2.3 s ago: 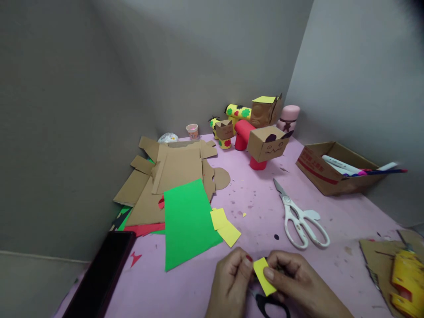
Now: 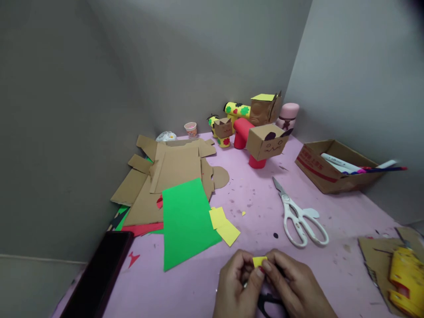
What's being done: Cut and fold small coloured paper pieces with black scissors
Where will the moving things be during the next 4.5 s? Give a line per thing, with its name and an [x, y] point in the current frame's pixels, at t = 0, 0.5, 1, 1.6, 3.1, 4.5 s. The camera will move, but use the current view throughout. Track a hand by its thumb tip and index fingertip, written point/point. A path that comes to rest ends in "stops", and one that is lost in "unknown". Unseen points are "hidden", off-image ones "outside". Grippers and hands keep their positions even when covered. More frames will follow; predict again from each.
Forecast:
small yellow paper piece: [260, 261] [259, 261] [257, 259] [265, 268] stops
left hand: [260, 265]/[257, 274] [259, 260]/[254, 274] [248, 262]/[254, 273] [259, 279]/[269, 281] [251, 261]/[254, 260] [256, 271]/[261, 288]
right hand: [262, 261]/[267, 283] [262, 261]/[266, 284] [263, 254]/[263, 279] [263, 259]/[267, 281] [265, 268]/[274, 298] [264, 271]/[267, 288]

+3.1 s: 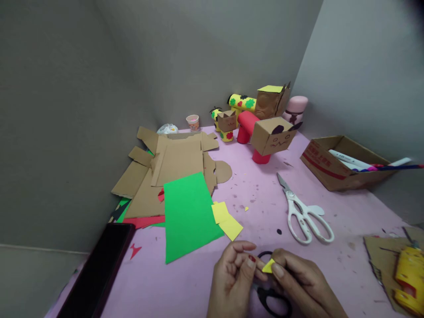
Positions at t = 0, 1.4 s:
left hand: [255, 257]/[258, 255] [259, 266]/[263, 283]
right hand: [270, 264]/[278, 293] [268, 267]/[271, 284]

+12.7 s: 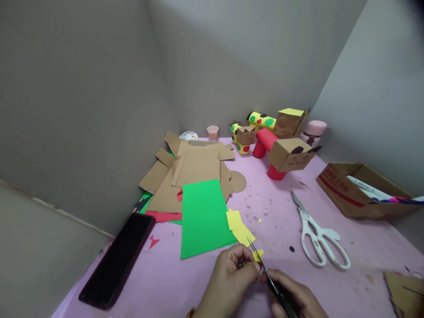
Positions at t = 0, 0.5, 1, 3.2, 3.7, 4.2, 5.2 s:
black scissors: hidden hidden [274, 279] hidden hidden hidden [293, 269]
small yellow paper piece: [258, 255] [256, 259] [261, 251] [260, 258] [258, 261] [257, 265] [276, 278]
left hand: [260, 268]/[257, 273] [251, 270]/[251, 272] [258, 250]/[257, 264] [255, 258]/[254, 269] [255, 261]/[254, 269] [255, 264]/[254, 271] [276, 274]/[279, 293]

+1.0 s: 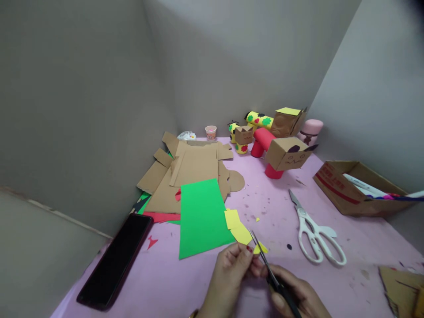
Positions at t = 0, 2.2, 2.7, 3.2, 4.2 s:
black scissors: [272, 277] hidden hidden hidden [290, 267]
small yellow paper piece: [258, 249] [258, 257] [255, 260] [254, 264] [273, 276]
left hand: [255, 248]/[255, 262] [253, 256]/[252, 267] [252, 260]/[251, 267] [252, 263]/[251, 270] [273, 272]/[276, 290]

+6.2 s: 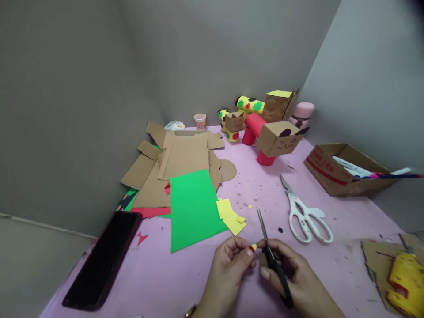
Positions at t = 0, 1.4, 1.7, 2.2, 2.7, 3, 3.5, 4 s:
black scissors: [270, 256] [281, 244] [279, 246] [277, 244] [279, 244] [280, 244] [281, 241] [286, 239]
small yellow paper piece: [254, 247] [267, 256] [266, 258] [266, 258] [266, 257] [262, 254] [250, 237] [257, 206]
left hand: [256, 248]/[252, 255] [264, 251]/[262, 265] [263, 257]/[261, 270] [257, 263]/[265, 273] [263, 256]/[263, 266] [258, 254]/[260, 264] [248, 238]/[246, 244] [246, 203]/[249, 205]
right hand: [260, 269]/[256, 251] [265, 252]/[267, 237] [263, 252]/[265, 239] [262, 254]/[264, 237] [261, 257]/[265, 238] [263, 254]/[265, 238] [266, 246]/[268, 234] [270, 243]/[271, 229]

